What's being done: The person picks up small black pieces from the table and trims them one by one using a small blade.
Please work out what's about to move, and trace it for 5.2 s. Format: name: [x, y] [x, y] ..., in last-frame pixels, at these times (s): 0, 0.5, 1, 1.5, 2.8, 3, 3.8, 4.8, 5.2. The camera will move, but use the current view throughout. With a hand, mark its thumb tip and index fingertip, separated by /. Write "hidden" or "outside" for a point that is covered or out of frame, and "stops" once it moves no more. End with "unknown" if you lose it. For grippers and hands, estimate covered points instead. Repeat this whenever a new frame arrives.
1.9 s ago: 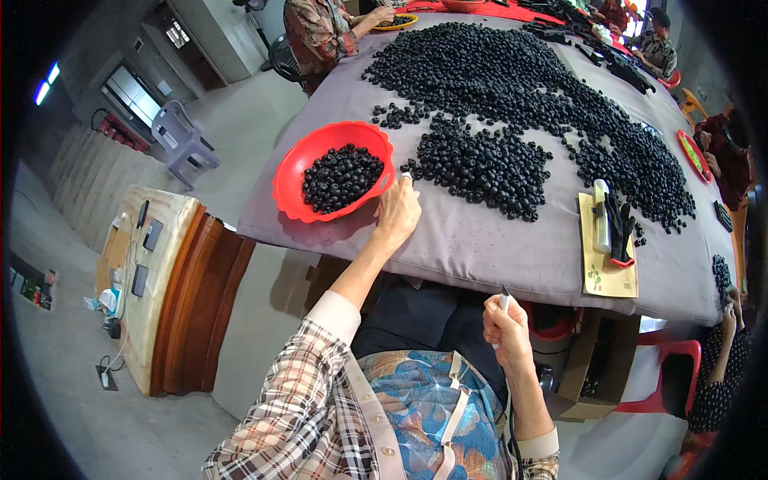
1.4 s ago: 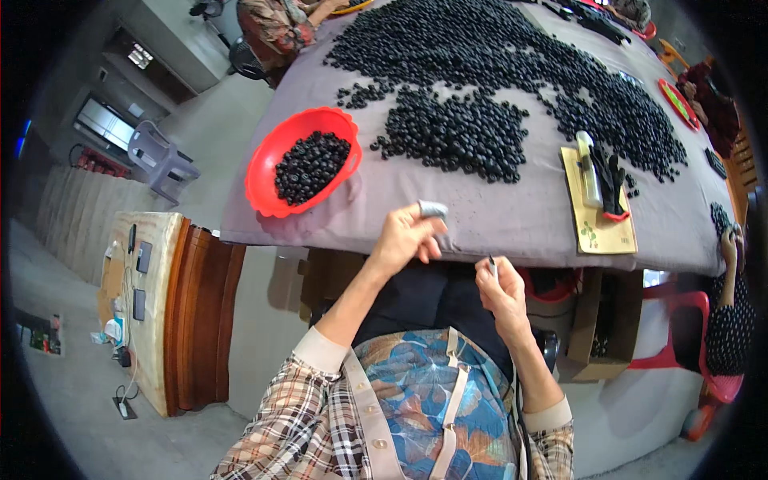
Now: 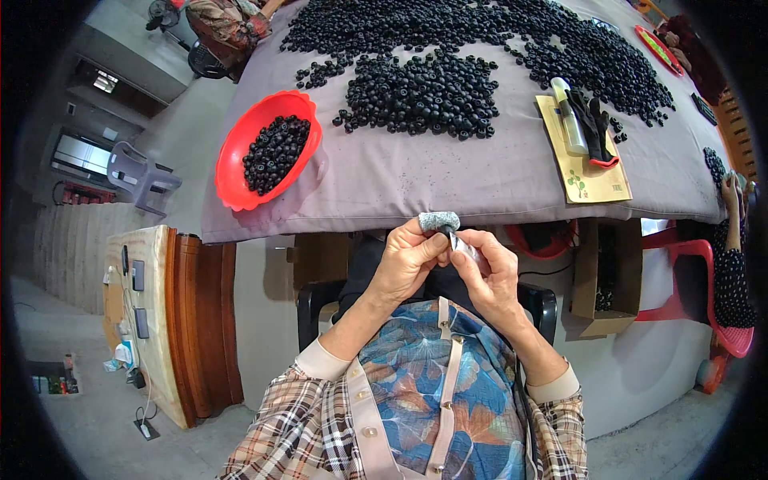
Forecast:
small white-handled blade: [460, 245] [458, 245] [455, 246] [454, 249] [479, 237] [478, 237] [478, 236] [464, 244] [463, 246]
small black piece: [446, 232] [445, 232] [442, 234] [441, 239] [462, 243] [457, 243] [459, 244] hidden hidden
left hand: [441, 235]/[452, 220] [441, 236]/[451, 222] [441, 238]/[449, 226] [442, 245]/[449, 231] [459, 251]/[465, 241] [451, 248]/[461, 237] [459, 246]/[467, 236] [365, 142]/[357, 131] [358, 139]/[351, 133]
right hand: [454, 254]/[455, 239] [453, 255]/[455, 240] [453, 255]/[453, 242] [452, 257]/[452, 246] [464, 236]/[467, 246] [466, 238]/[464, 245] [466, 240]/[469, 246] [451, 251]/[454, 255] [450, 253]/[453, 258]

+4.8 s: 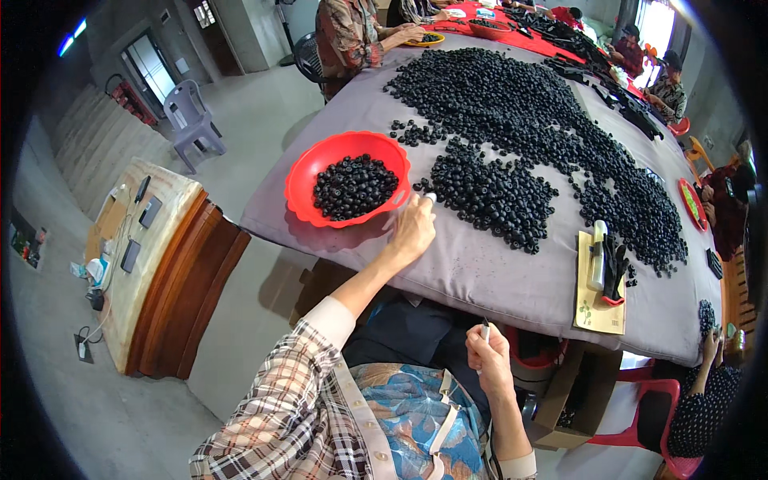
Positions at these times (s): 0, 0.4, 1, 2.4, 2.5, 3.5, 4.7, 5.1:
small white-handled blade: [485, 332] [484, 334] [505, 330] [488, 332] stops
small black piece: hidden [416, 187] [489, 323] [480, 317] stops
left hand: [435, 216]/[432, 204] [426, 209]/[422, 201] [484, 330]/[492, 320] [477, 321]/[485, 313] [477, 321]/[484, 313] [475, 324]/[484, 317] stops
right hand: [473, 334]/[473, 339] [472, 336]/[472, 340] [495, 327]/[495, 330] [481, 339]/[485, 326] stops

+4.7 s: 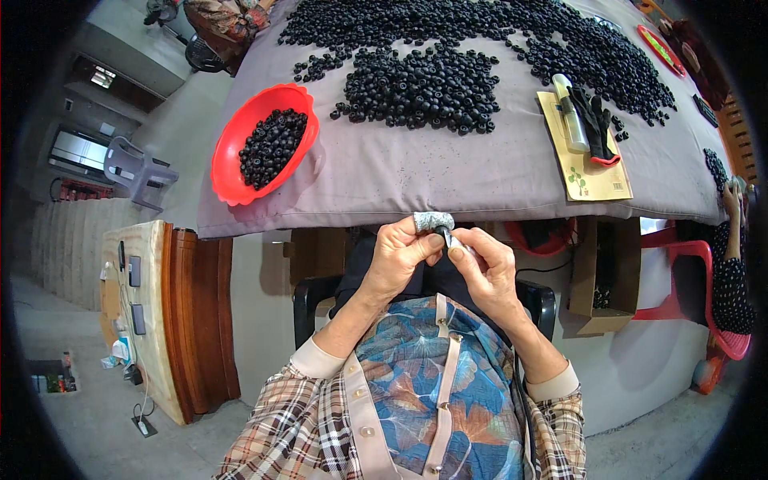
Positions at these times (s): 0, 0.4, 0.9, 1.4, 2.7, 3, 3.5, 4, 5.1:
small white-handled blade: [455, 242] [454, 243] [470, 228] [479, 228] [464, 236] [465, 235] [461, 237] [472, 233] [480, 232]
small black piece: [440, 230] [441, 232] [452, 231] [455, 232] [270, 141] hidden hidden hidden hidden
small black piece: hidden hidden hidden hidden hidden hidden [343, 105] [398, 168] [455, 235]
left hand: [441, 236]/[448, 228] [444, 238]/[450, 230] [448, 235]/[456, 223] [448, 237]/[459, 228] [287, 130]/[275, 133] [355, 131]/[354, 117] [351, 127]/[347, 120] [394, 162]/[400, 160] [457, 243]/[464, 227]
right hand: [452, 249]/[450, 239] [453, 249]/[451, 239] [466, 232]/[463, 234] [465, 230]/[466, 236] [451, 239]/[451, 244] [453, 240]/[455, 246] [447, 241]/[450, 246] [455, 237]/[458, 242] [463, 236]/[465, 242]

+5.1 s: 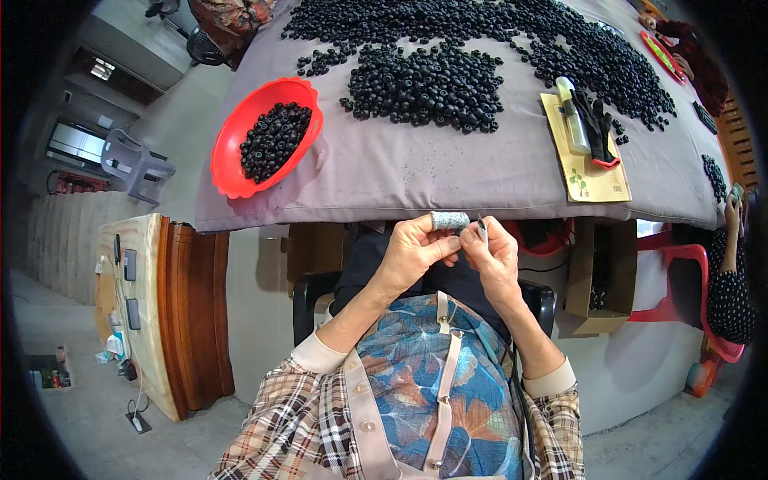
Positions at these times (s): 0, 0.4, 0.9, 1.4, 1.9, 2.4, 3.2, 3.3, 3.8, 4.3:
small white-handled blade: [482, 230] [488, 235] [458, 240] [456, 242] [455, 242] [456, 243] [454, 238] [456, 237] [476, 223] [482, 226]
small black piece: [457, 233] [454, 236] [445, 223] [443, 225] [443, 227] [443, 230] [444, 231] [446, 231] [456, 231] [454, 230]
left hand: [460, 241]/[467, 225] [453, 244]/[459, 227] [441, 228]/[449, 216] [440, 230]/[449, 217] [441, 233]/[449, 222] [442, 236]/[450, 224] [446, 237]/[453, 229] [449, 236]/[455, 228] [457, 237]/[464, 226] [448, 233]/[457, 228]
right hand: [466, 234]/[467, 240] [467, 235]/[469, 243] [454, 250]/[455, 237] [453, 251]/[451, 234] [453, 249]/[452, 237] [452, 250]/[452, 239] [453, 245]/[451, 239] [455, 244]/[453, 238] [461, 223]/[459, 232] [469, 227]/[466, 238]

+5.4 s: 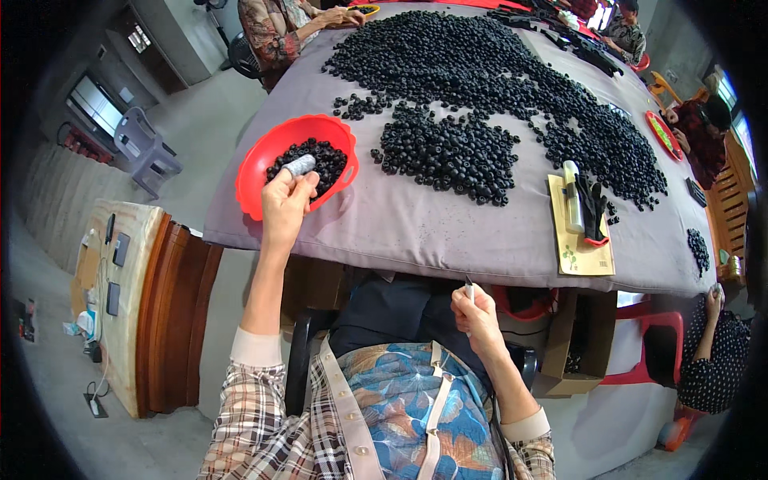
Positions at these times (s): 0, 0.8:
left hand: [314, 173]/[309, 163] outside

